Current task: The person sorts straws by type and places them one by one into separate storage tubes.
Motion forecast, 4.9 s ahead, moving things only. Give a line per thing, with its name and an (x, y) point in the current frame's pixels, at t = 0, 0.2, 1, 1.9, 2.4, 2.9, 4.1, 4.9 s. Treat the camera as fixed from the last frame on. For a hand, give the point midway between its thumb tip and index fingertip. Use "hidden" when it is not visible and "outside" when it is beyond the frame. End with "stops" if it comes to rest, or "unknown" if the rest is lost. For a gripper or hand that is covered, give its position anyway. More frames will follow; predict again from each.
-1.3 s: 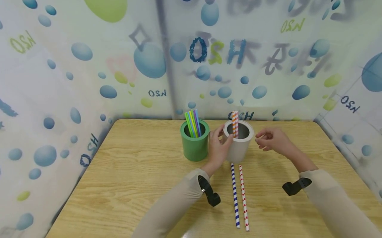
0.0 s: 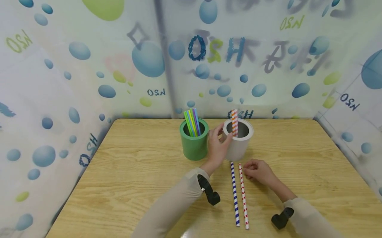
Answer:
white paper straw with red dots: (244, 195) (244, 195) (248, 195) (252, 194) (255, 183) (260, 168) (256, 135) (251, 110)
right hand: (240, 169) (239, 170) (238, 170) (239, 170) (247, 157) (256, 143) (253, 111) (248, 85)

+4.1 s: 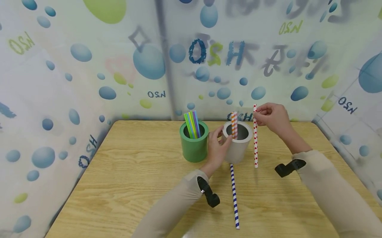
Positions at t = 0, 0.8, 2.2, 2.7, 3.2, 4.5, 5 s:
white paper straw with red dots: (255, 137) (251, 112) (238, 122) (239, 125) stops
right hand: (252, 113) (248, 88) (234, 104) (236, 112) (236, 116) (241, 121) (251, 131)

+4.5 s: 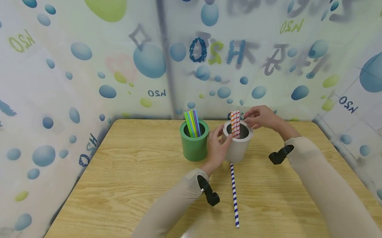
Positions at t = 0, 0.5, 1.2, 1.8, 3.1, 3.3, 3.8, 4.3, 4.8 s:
blue and white striped paper straw: (235, 195) (235, 195) (235, 195) (235, 195) (234, 194) (238, 194) (245, 193) (245, 193) (247, 186)
right hand: (242, 120) (251, 130) (248, 154) (236, 166) (230, 167) (230, 167) (231, 168) (232, 166) (237, 158)

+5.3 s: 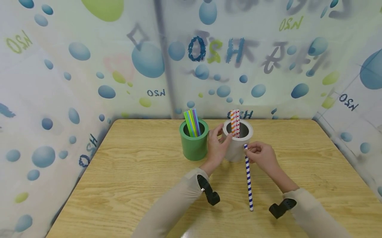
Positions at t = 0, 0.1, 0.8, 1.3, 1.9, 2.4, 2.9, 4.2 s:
blue and white striped paper straw: (249, 178) (249, 177) (253, 151) (251, 132) (247, 113) (246, 111) (246, 118) (241, 124)
right hand: (243, 150) (244, 149) (251, 124) (249, 105) (246, 85) (247, 83) (245, 99) (238, 114)

